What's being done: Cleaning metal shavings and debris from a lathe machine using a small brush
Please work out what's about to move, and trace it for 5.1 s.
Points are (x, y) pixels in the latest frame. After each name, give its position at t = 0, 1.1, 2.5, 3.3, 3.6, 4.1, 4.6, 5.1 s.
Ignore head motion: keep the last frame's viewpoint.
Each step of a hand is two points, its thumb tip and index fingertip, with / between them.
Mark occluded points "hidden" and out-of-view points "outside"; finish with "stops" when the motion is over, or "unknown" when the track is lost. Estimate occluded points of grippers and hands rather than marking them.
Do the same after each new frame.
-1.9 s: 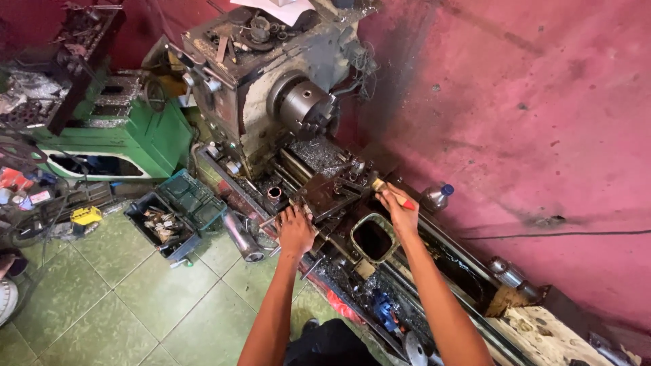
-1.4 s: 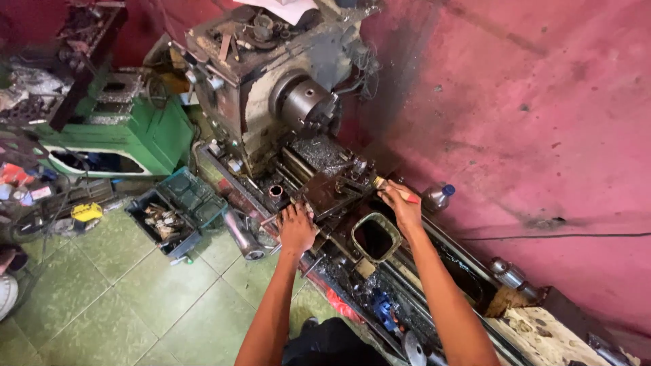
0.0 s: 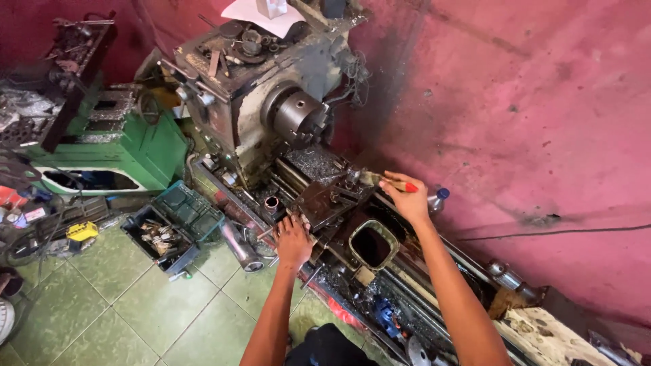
small wooden paintbrush with red-tipped handle: (389, 182) (382, 183) (396, 189) (397, 188) (395, 188) (395, 189) (394, 188) (392, 195)
right hand: (380, 184)/(385, 171) (377, 192)/(376, 181) (389, 186)/(389, 177) (389, 183)/(388, 177) (384, 188)/(385, 181) (382, 189)/(384, 185) (387, 185)/(386, 179) (383, 192)/(383, 186)

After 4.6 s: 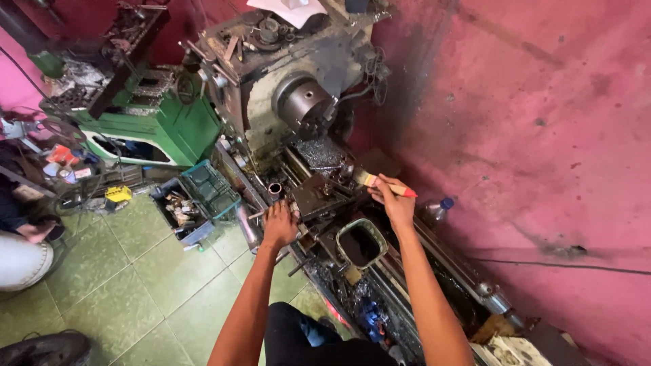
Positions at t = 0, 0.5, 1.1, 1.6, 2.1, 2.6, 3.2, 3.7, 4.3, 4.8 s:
small wooden paintbrush with red-tipped handle: (382, 184) (380, 192) (375, 199) (379, 204) (372, 206) (356, 207) (381, 209) (375, 199) (373, 184) (378, 183)
right hand: (374, 180)/(377, 175) (370, 187)/(374, 181) (365, 192)/(370, 187) (370, 200)/(373, 196) (366, 202)/(371, 198) (353, 203)/(358, 198) (378, 203)/(384, 201) (370, 195)/(374, 191) (372, 181)/(374, 177) (376, 180)/(377, 177)

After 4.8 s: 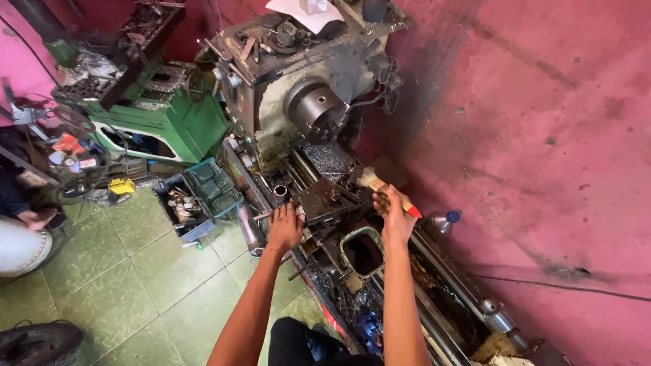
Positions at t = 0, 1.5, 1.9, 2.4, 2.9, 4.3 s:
small wooden paintbrush with red-tipped handle: (390, 193) (378, 163) (376, 160) (372, 153) (374, 146) (394, 163)
right hand: (388, 191)/(389, 188) (373, 166)/(374, 161) (372, 168)/(370, 161) (368, 162)/(365, 156) (372, 152)/(369, 146) (382, 167)/(384, 160)

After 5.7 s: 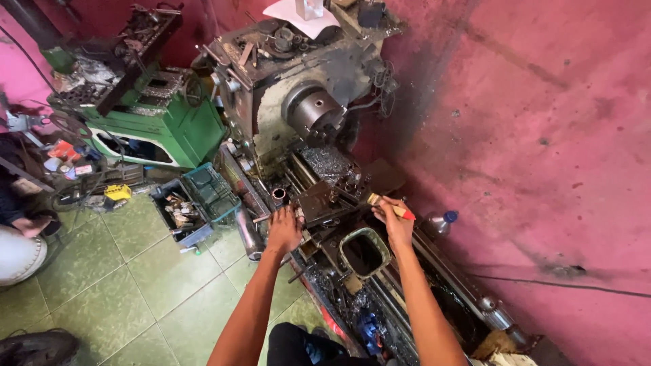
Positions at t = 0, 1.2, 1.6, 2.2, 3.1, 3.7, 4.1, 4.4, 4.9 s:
small wooden paintbrush with red-tipped handle: (388, 206) (384, 208) (380, 209) (374, 215) (380, 212) (385, 210) (381, 211) (382, 211) (372, 215)
right hand: (379, 201)/(382, 197) (374, 203)/(377, 200) (372, 205)/(376, 201) (368, 213)/(373, 210) (372, 208)/(377, 205) (376, 205)/(383, 200) (372, 208)/(379, 202) (373, 207)/(379, 203) (366, 211)/(370, 211)

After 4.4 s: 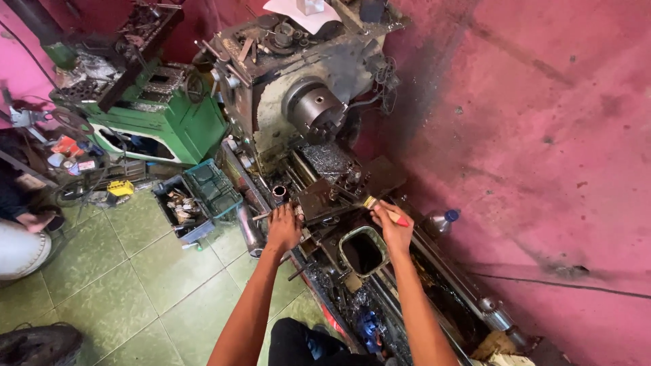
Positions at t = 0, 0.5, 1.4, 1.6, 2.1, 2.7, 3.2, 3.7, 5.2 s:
small wooden paintbrush with red-tipped handle: (382, 209) (373, 214) (352, 215) (348, 215) (348, 225) (358, 231) (363, 227) (330, 238) (319, 252)
right hand: (373, 206)/(379, 202) (367, 210)/(370, 210) (345, 216)/(348, 209) (340, 220)/(342, 213) (339, 227)/(343, 220) (351, 235)/(357, 226) (355, 226)/(361, 219) (324, 238)/(331, 230) (310, 251)/(314, 241)

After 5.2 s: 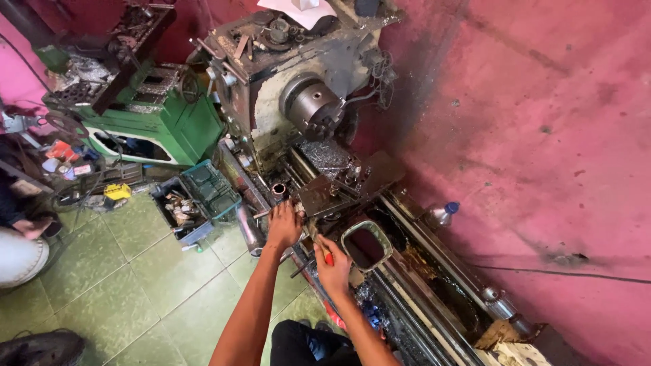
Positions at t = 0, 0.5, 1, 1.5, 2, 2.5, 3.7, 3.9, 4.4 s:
small wooden paintbrush with red-tipped handle: (321, 246) (338, 226) (349, 209) (338, 206) (341, 202) (338, 202) (330, 203) (337, 199) (334, 198)
right hand: (312, 246)/(316, 236) (333, 229)/(338, 219) (339, 210)/(341, 206) (329, 211)/(332, 204) (332, 206)/(334, 199) (326, 208)/(327, 200) (320, 210)/(324, 205) (332, 204)/(333, 201) (323, 204)/(328, 199)

